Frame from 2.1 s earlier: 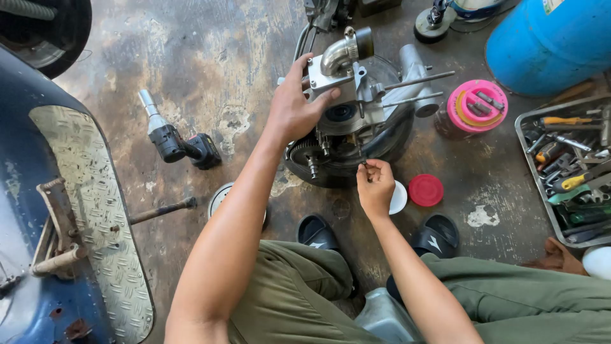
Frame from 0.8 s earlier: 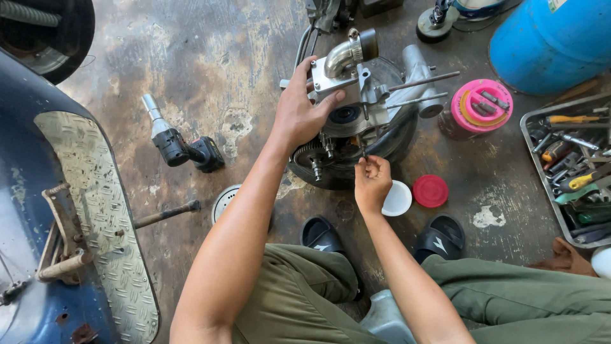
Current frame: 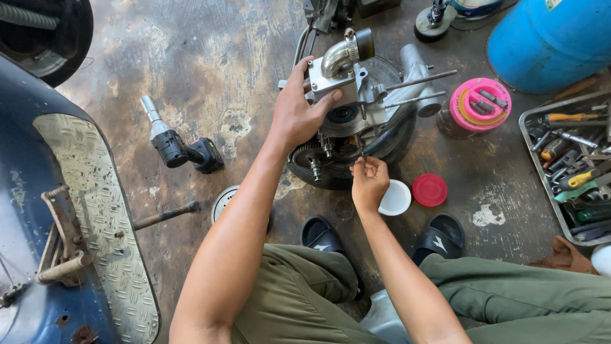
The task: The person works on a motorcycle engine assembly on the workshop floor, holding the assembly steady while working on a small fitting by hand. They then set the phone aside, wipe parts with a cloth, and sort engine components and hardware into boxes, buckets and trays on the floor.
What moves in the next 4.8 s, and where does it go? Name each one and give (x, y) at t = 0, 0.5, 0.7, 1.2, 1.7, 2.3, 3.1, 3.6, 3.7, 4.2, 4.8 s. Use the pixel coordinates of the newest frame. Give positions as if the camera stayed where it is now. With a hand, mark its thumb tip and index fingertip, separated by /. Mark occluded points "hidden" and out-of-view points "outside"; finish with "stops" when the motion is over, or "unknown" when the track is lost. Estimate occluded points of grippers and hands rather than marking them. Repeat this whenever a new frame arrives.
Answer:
small metal nut: (363, 161) (370, 163) (374, 160) (375, 157) (366, 161) (364, 160) stops
right hand: (358, 162)/(364, 161) (363, 167)/(375, 161) (366, 164)/(380, 158) (370, 163)/(378, 154) (363, 168)/(368, 160) (360, 163)/(367, 158) (359, 162)/(366, 160) (359, 161)/(367, 161) (359, 160)/(366, 162) (361, 160)/(352, 167) (365, 159)/(349, 166)

